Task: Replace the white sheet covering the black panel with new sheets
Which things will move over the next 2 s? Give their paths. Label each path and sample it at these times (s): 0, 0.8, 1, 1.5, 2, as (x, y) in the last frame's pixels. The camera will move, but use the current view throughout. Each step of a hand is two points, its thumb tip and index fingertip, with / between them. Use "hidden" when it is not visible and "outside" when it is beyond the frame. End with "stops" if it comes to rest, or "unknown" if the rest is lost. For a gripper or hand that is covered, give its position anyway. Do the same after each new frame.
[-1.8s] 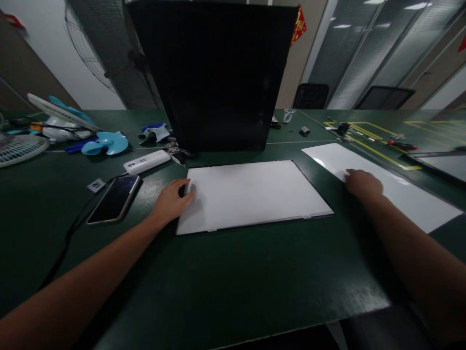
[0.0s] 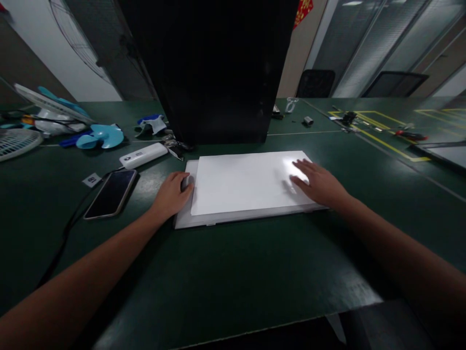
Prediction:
right hand: (293, 180)/(293, 165) (299, 178)/(303, 166) (299, 178)/(302, 167) (299, 176)/(303, 167) (314, 168)/(312, 160)

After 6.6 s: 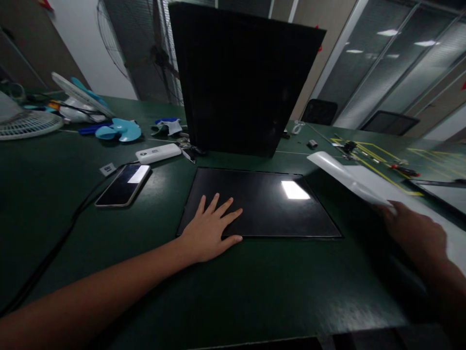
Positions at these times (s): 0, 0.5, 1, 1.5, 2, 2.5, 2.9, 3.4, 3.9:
glossy white sheet: (379, 194) (261, 203) (261, 202) (261, 202) (261, 202) hidden hidden hidden hidden
translucent matte white sheet: (408, 199) (408, 199) (396, 199) (388, 198) (286, 198) (263, 201) stops
translucent matte white sheet: hidden hidden hidden (425, 205) (425, 205) (425, 205) (399, 208) (386, 207) (383, 208)
left hand: (240, 239)/(242, 208) (237, 239)/(240, 222) (235, 236)/(235, 220) (234, 237)/(234, 217) (235, 238)/(236, 225) (233, 236)/(232, 222) stops
right hand: (378, 207)/(385, 207) (293, 230)/(281, 211) unknown

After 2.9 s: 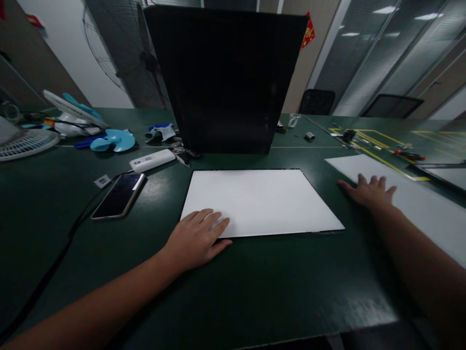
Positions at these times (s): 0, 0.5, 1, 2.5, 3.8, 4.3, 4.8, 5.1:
translucent matte white sheet: (400, 196) (388, 196) (385, 197) (261, 195) (260, 201) stops
translucent matte white sheet: hidden (419, 195) (419, 195) (419, 195) (419, 195) (419, 195) (401, 191) (396, 190)
right hand: (342, 174)/(359, 172) (342, 181)/(348, 177) (338, 181)/(351, 179) (267, 238)/(259, 214) (280, 231)/(266, 211) (319, 179)/(316, 169) unknown

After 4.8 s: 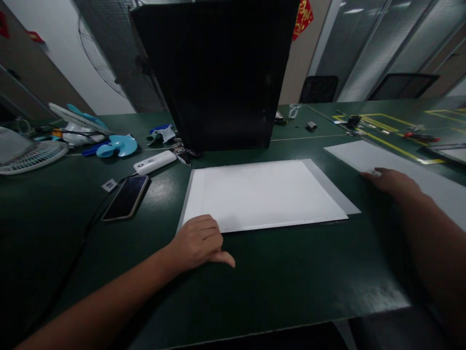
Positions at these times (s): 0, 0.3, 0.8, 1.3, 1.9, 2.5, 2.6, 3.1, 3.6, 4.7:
translucent matte white sheet: (404, 176) (402, 175) (384, 170) (305, 137) (250, 197) (248, 196) (253, 195) (254, 196) (252, 196) (243, 196)
left hand: (236, 264)/(217, 253) (227, 237)/(230, 226) (212, 243)/(218, 246) (199, 258)/(202, 272) (230, 245)/(231, 217) (196, 192)/(195, 184) (200, 196)/(194, 184) (204, 201)/(197, 185) (204, 202)/(201, 186) (203, 200)/(202, 186)

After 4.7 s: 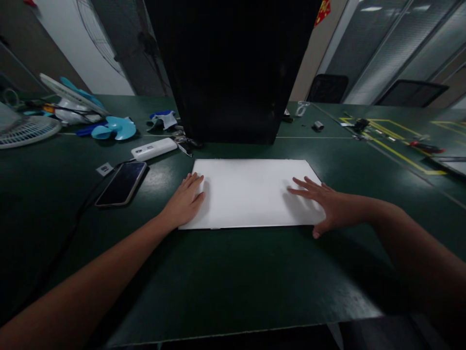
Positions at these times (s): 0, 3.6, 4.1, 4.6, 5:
black flat display panel: hidden (350, 214) (347, 206) (294, 206) (246, 194)
translucent matte white sheet: (253, 193) (372, 202) (387, 190) (404, 182) (390, 177)
left hand: (204, 193)/(203, 178) (328, 176)/(320, 179) (328, 172)/(322, 176) (244, 191)/(247, 190) (241, 225)/(243, 228)

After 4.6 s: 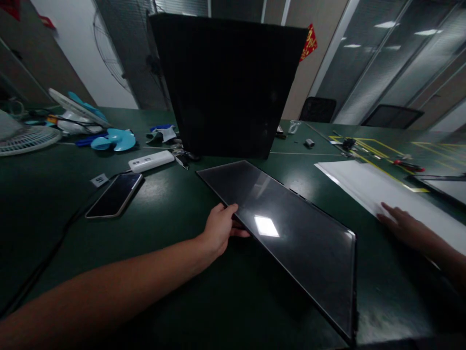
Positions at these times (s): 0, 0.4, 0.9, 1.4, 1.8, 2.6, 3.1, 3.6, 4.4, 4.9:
black flat display panel: (285, 222) (239, 209) (242, 205) stops
translucent matte white sheet: hidden (383, 204) (383, 204) (383, 204) (383, 204) (387, 198) (386, 203) (316, 139) (236, 206) (239, 204)
translucent matte white sheet: (390, 199) (376, 195) (285, 200) (246, 202) (245, 203) (245, 203) (245, 203) (245, 203) hidden hidden
left hand: (237, 206)/(240, 205) (233, 241)/(234, 243) (187, 200)/(196, 195) (188, 208)/(182, 193) (186, 210)/(181, 195) (190, 211)/(189, 197) (189, 212)/(188, 197) (188, 208)/(186, 196) (178, 202)/(184, 198) (181, 205)/(183, 197)
right hand: (380, 212)/(383, 206) (385, 217)/(384, 208) (305, 233)/(282, 224) (286, 237)/(268, 226) (315, 205)/(309, 191) (380, 199)/(378, 197) (364, 202)/(367, 206) (328, 198)/(311, 181) (257, 235)/(240, 225) (265, 223)/(252, 208)

